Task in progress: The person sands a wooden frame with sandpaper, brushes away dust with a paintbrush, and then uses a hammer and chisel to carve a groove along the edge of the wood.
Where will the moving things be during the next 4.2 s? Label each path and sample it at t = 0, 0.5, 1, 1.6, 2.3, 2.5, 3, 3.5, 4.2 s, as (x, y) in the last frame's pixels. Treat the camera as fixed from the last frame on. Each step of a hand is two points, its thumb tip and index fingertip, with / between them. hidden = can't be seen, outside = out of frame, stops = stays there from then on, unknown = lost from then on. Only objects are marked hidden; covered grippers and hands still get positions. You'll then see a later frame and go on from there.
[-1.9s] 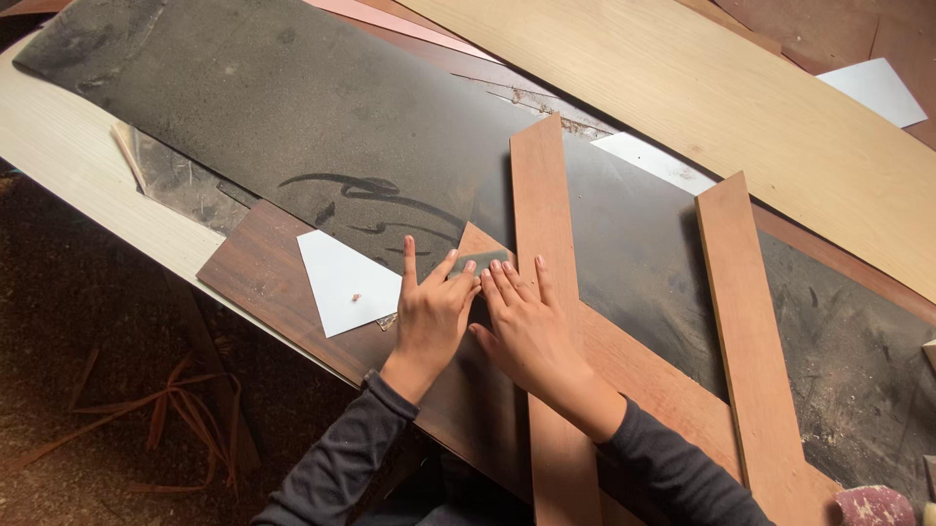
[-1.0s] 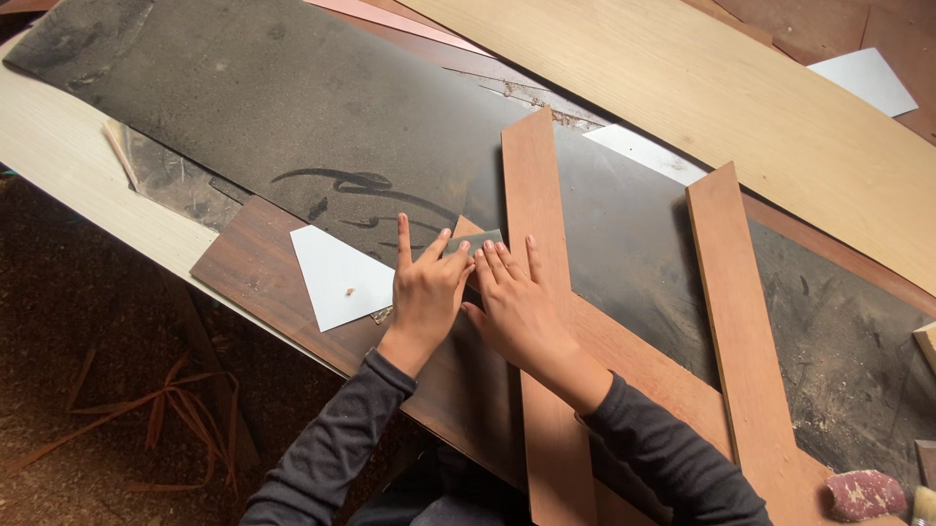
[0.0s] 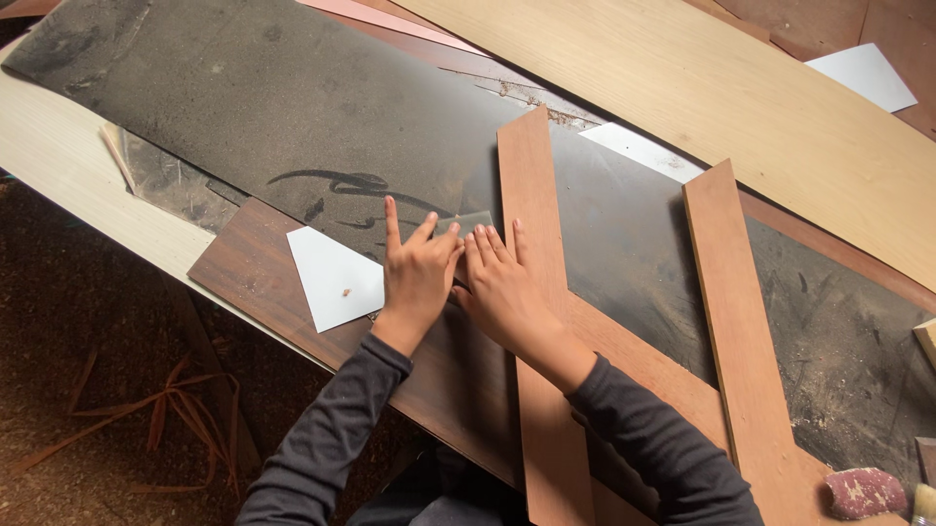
small grey-green sandpaper piece: (465, 226) (469, 253) (473, 240) (469, 262) (470, 261) (470, 271) (458, 225) (467, 248) (466, 223)
left hand: (463, 243)/(456, 224) (462, 272)/(459, 255) (468, 254)/(464, 238) (464, 284)/(461, 268) (463, 278)/(463, 263) (465, 290)/(466, 272) (455, 240)/(450, 219) (465, 269)/(459, 248) (463, 239)/(456, 224)
right hand: (461, 291)/(475, 233) (464, 323)/(477, 263) (463, 309)/(481, 247) (464, 332)/(481, 276) (466, 334)/(480, 275) (463, 342)/(482, 281) (453, 293)/(465, 233) (458, 303)/(475, 259) (464, 280)/(474, 234)

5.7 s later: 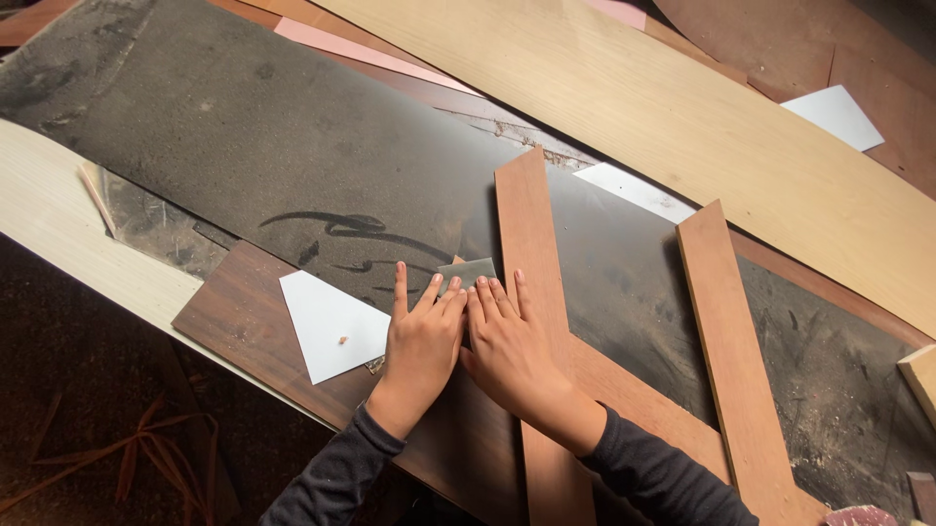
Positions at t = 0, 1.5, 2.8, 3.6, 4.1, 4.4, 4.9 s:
small grey-green sandpaper piece: (467, 273) (454, 279) (630, 450) outside outside outside outside
left hand: (464, 312)/(462, 289) (447, 288)/(450, 279) (611, 464)/(617, 449) outside outside outside outside
right hand: (464, 350)/(476, 287) (461, 312)/(463, 272) (630, 461)/(625, 426) outside outside outside outside

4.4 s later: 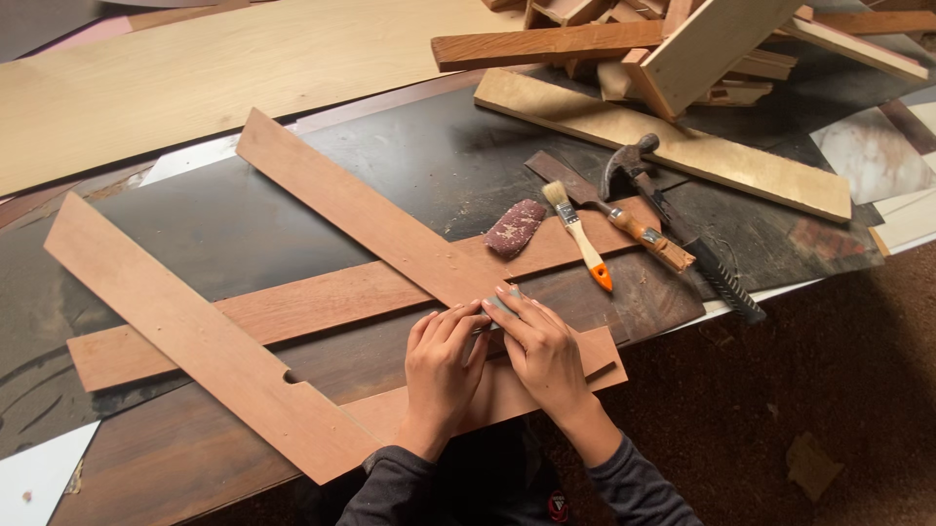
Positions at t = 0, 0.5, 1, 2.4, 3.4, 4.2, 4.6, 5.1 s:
small grey-green sandpaper piece: (494, 307) (532, 309) (552, 301) (555, 274) (558, 292) stops
paintbrush with orange-tipped handle: (578, 234) (578, 234) (578, 234) (578, 234) (603, 248) (500, 290) (420, 300) (309, 328)
left hand: (484, 332)/(483, 317) (521, 336)/(520, 318) (537, 348)/(527, 308) (536, 356)/(529, 317) (549, 365)/(536, 324) (453, 387)/(438, 346) (357, 428)/(337, 394) (298, 441)/(241, 403)
right hand: (508, 324)/(487, 297) (544, 327)/(527, 298) (578, 312)/(566, 285) (550, 299)/(557, 260) (623, 266)/(625, 255) (528, 285)/(515, 270) (437, 294)/(426, 282) (310, 324)/(300, 315)

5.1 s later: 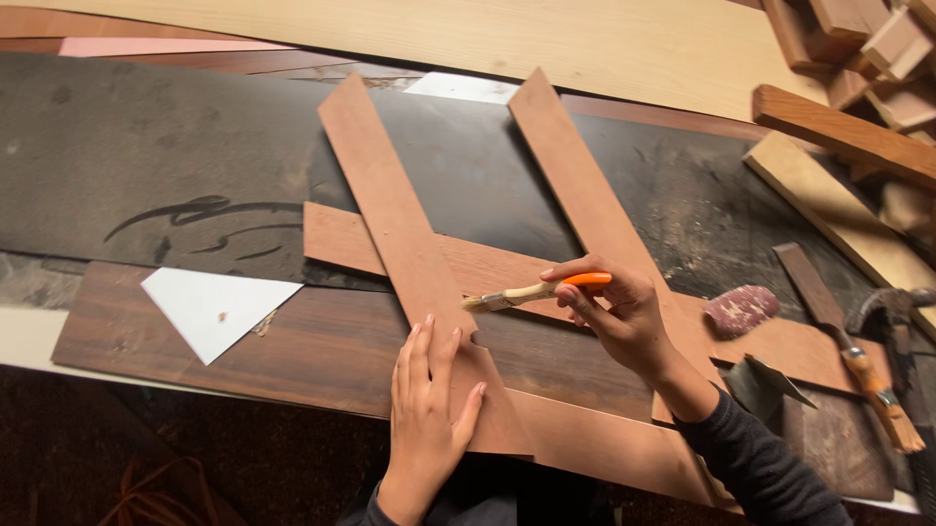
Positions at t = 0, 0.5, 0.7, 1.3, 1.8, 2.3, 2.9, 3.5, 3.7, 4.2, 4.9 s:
paintbrush with orange-tipped handle: (535, 291) (428, 268) (403, 262) (351, 234) (323, 205) (319, 186) (309, 177) (330, 212) (320, 200) (307, 210) (299, 178)
left hand: (481, 386)/(453, 328) (481, 386)/(427, 325) (483, 392)/(430, 325) (486, 394)/(434, 324) (487, 395)/(433, 323) (487, 398)/(434, 326) (487, 397)/(433, 325) (457, 355)/(412, 289) stops
right hand: (562, 292)/(550, 279) (452, 267)/(446, 254) (422, 264)/(414, 245) (355, 231)/(353, 226) (328, 198)/(321, 192) (327, 185)/(317, 178) (314, 175)/(306, 166) (330, 194)/(325, 187) (327, 197)/(315, 187) (316, 203)/(303, 192) (312, 171)/(305, 163)

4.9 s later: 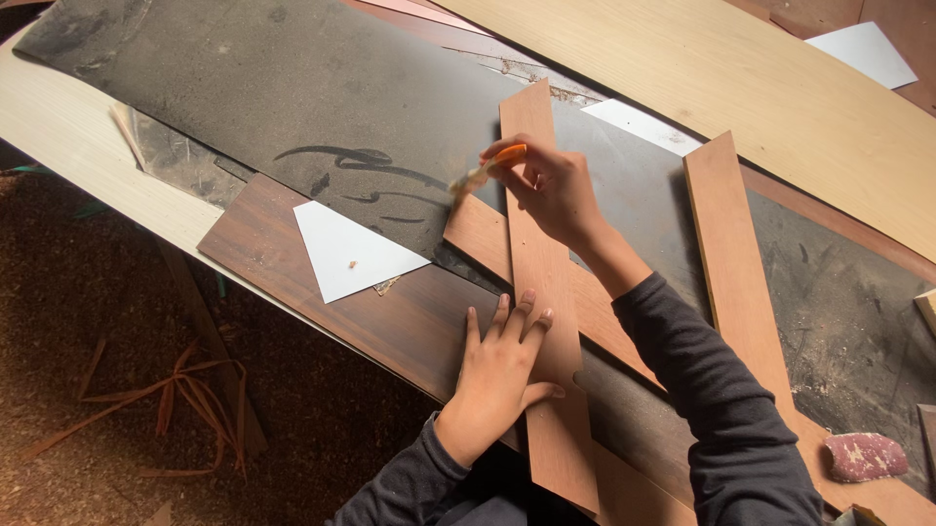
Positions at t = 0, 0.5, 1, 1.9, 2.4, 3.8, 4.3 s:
paintbrush with orange-tipped handle: (484, 171) (497, 165) (502, 167) (509, 205) (510, 208) (507, 202) (511, 160)
right hand: (496, 168)/(492, 157) (505, 156)/(504, 148) (508, 158)/(506, 146) (502, 179)/(499, 175) (506, 184)/(502, 178) (501, 186)/(506, 176) (503, 165)/(507, 152)

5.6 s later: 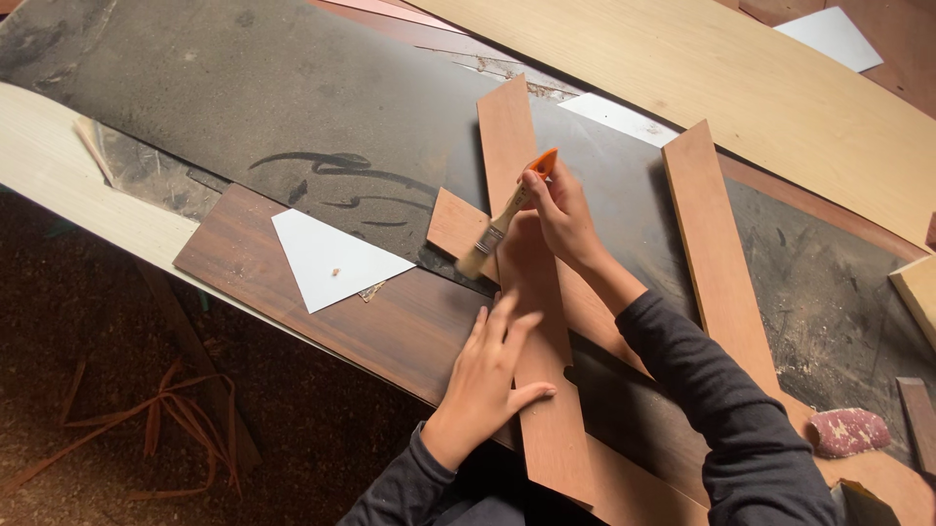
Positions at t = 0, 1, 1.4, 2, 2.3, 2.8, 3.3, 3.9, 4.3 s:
paintbrush with orange-tipped handle: (506, 216) (537, 236) (496, 235) (489, 237) (484, 228) (479, 217) (474, 230) (452, 177) (446, 213)
right hand: (527, 170)/(522, 171) (567, 207)/(558, 206) (496, 214)/(501, 203) (486, 221)/(482, 209) (485, 213)/(481, 196) (483, 208)/(468, 190) (471, 222)/(466, 209) (466, 178)/(458, 164) (449, 209)/(434, 195)

